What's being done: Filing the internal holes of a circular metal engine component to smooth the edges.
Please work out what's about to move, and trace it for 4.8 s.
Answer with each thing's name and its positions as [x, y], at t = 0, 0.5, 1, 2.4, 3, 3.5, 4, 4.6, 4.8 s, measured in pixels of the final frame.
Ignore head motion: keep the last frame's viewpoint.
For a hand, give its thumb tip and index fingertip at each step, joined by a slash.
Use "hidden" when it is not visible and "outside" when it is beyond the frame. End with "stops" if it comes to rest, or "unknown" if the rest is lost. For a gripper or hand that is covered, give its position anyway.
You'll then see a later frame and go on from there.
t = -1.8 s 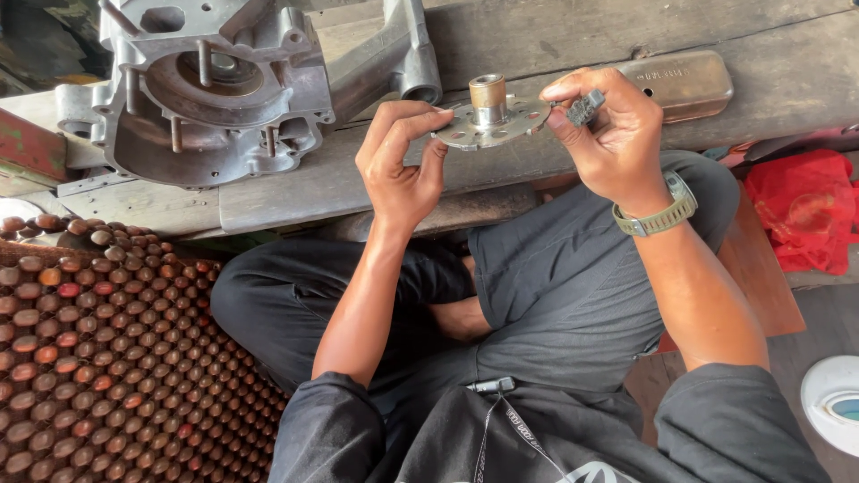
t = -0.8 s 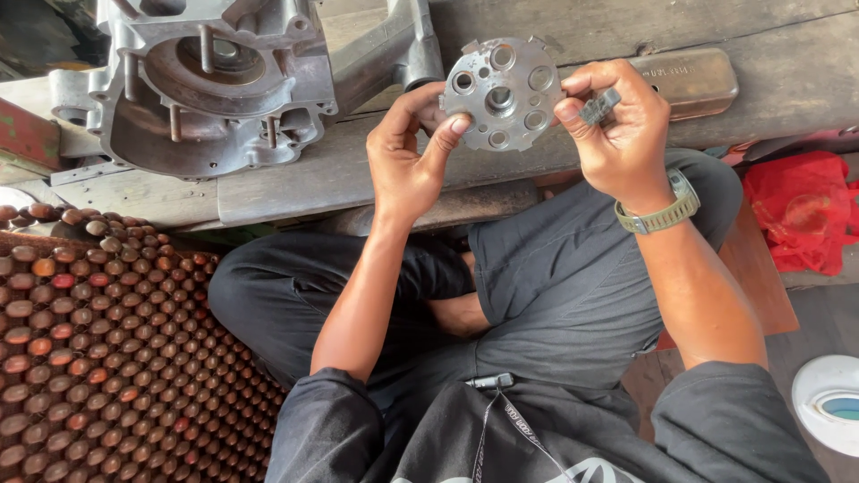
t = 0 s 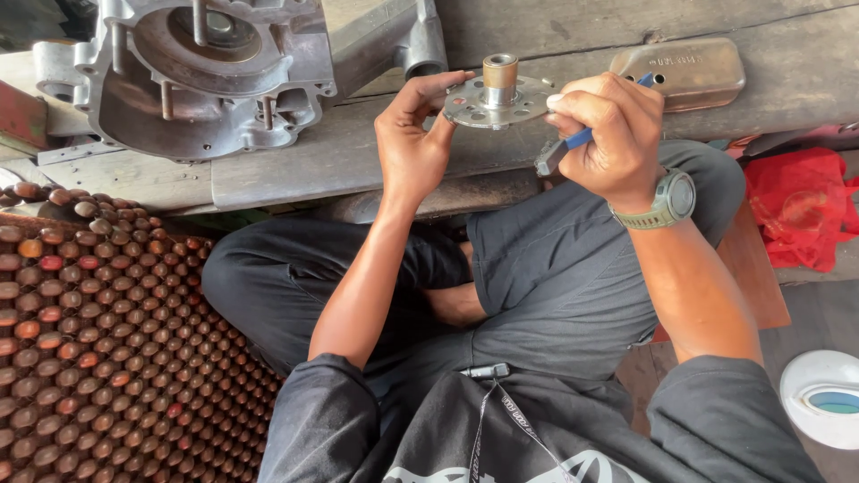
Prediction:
round perforated metal plate with hub: [498, 99] [500, 99] [501, 95] [520, 141] [505, 120] [502, 118] [507, 123] stops
blue-handled filing tool with gray head: [588, 131] [590, 130] [597, 123] [595, 103] [588, 74] [588, 90] [585, 88] [594, 79] [572, 93]
left hand: [467, 107]/[464, 80] [470, 109]/[464, 79] [468, 104]/[456, 78] [474, 108]/[512, 112] [483, 132]/[502, 111] [482, 130]/[497, 105] [490, 136]/[505, 103] [486, 134]/[502, 107] [490, 136]/[507, 102]
right hand: [555, 96]/[559, 101] [555, 96]/[561, 97] [562, 94]/[567, 93] [563, 103]/[557, 100] [569, 89]/[589, 54] [546, 99]/[543, 85] [539, 105]/[531, 95] [544, 95]/[536, 90] [526, 114]/[520, 109]

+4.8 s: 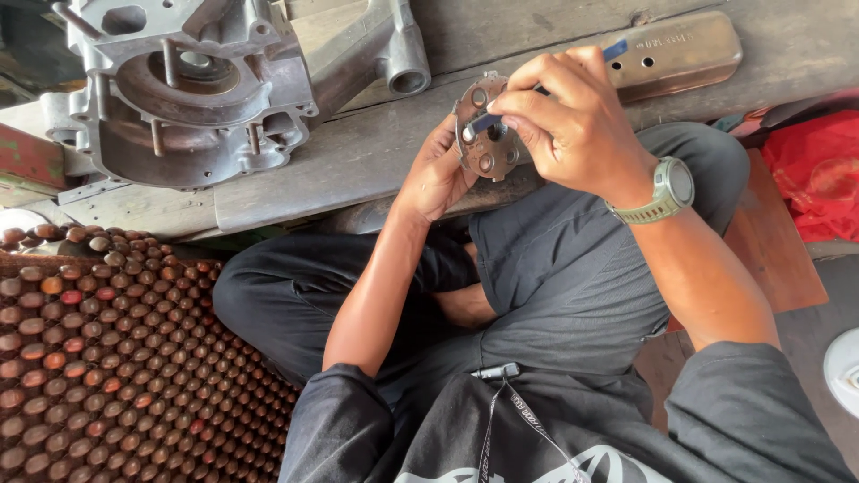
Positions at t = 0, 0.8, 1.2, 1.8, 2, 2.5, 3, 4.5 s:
blue-handled filing tool with gray head: [545, 89] [556, 79] [558, 78] [560, 78] [561, 76] [556, 86] [565, 73] [563, 88]
right hand: [502, 115]/[494, 110] [512, 105]/[502, 98] [513, 103]/[504, 96] [515, 105]/[506, 98] [519, 101]/[507, 94] [513, 114]/[503, 109] [523, 100]/[510, 90] [519, 109]/[503, 99]

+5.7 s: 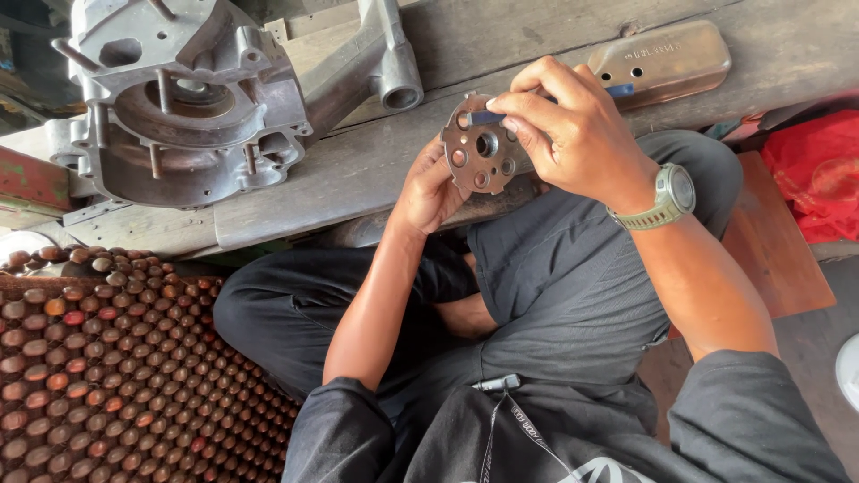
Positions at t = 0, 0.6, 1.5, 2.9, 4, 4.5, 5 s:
right hand: [512, 121]/[493, 108] [511, 121]/[494, 105] [510, 119]/[493, 107] [507, 128]/[492, 116] [500, 140]/[483, 132] [506, 127]/[492, 115] [501, 141]/[484, 128]

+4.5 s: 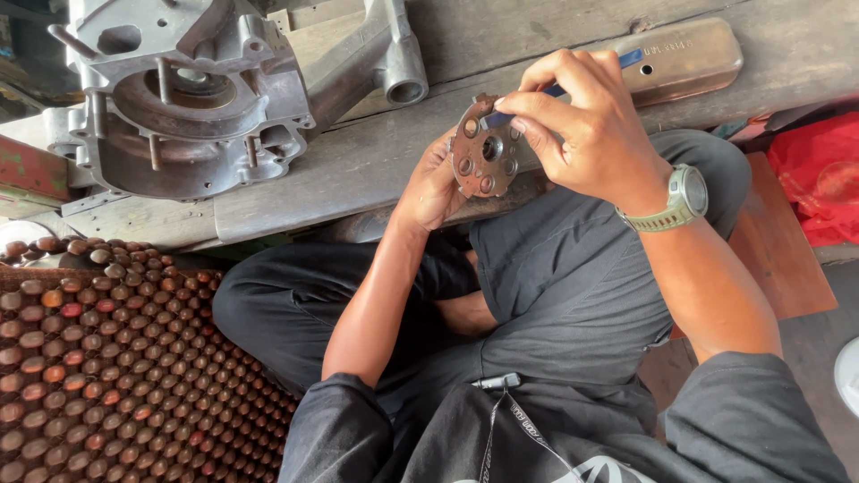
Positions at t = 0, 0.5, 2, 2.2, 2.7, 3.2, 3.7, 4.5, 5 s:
blue-handled filing tool with gray head: [558, 89] [553, 101] [548, 99] [548, 100] [557, 92] [545, 101] [549, 90] [543, 97] [543, 94]
right hand: [515, 121]/[501, 108] [509, 135]/[492, 122] [507, 137]/[492, 125] [508, 136]/[492, 125] [515, 123]/[499, 107] [505, 134]/[494, 124] [512, 118]/[500, 109] [502, 129]/[492, 122] [504, 126]/[493, 117]

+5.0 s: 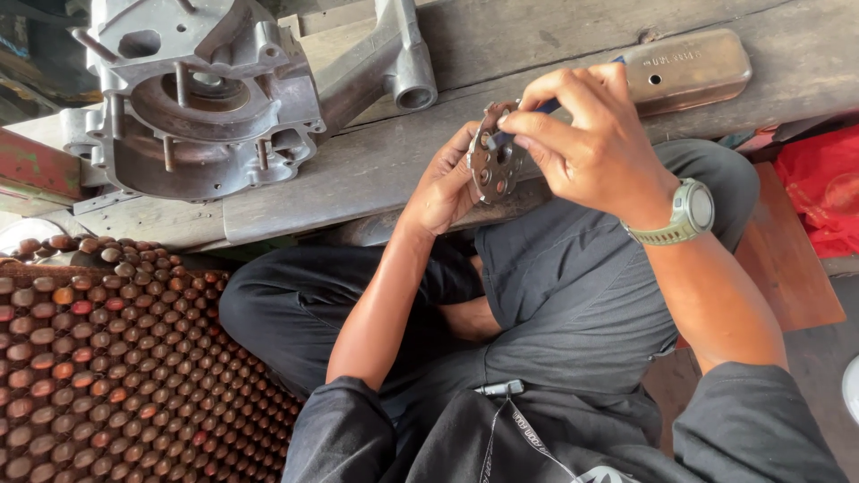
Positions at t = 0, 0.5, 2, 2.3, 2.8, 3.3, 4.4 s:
blue-handled filing tool with gray head: [554, 102] [562, 98] [555, 104] [558, 101] [547, 125] stops
left hand: [479, 151]/[500, 121] [486, 151]/[501, 135] [482, 154]/[498, 140] [481, 156]/[499, 141] [486, 158]/[497, 134] [484, 159]/[495, 134] [490, 165]/[498, 138]

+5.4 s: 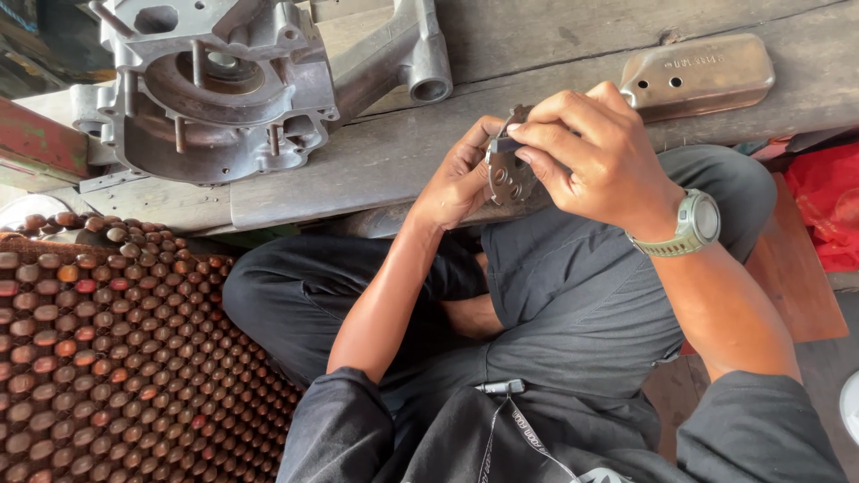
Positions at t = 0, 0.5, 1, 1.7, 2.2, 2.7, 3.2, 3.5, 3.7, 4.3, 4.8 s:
blue-handled filing tool with gray head: [562, 121] [559, 114] [560, 118] [560, 114] [558, 118] [571, 105] [567, 117] [572, 108] [574, 102] [569, 109] [570, 108]
left hand: [501, 161]/[512, 137] [499, 161]/[507, 134] [497, 161]/[503, 135] [500, 161]/[507, 130] [504, 166]/[515, 120] [512, 171]/[518, 123] [507, 167]/[511, 115] [508, 169]/[513, 116] stops
right hand: [523, 144]/[514, 134] [528, 132]/[520, 117] [525, 141]/[520, 125] [528, 135]/[523, 120] [529, 146]/[516, 130] [540, 130]/[528, 109] [530, 144]/[518, 127] [534, 135]/[523, 117] stops

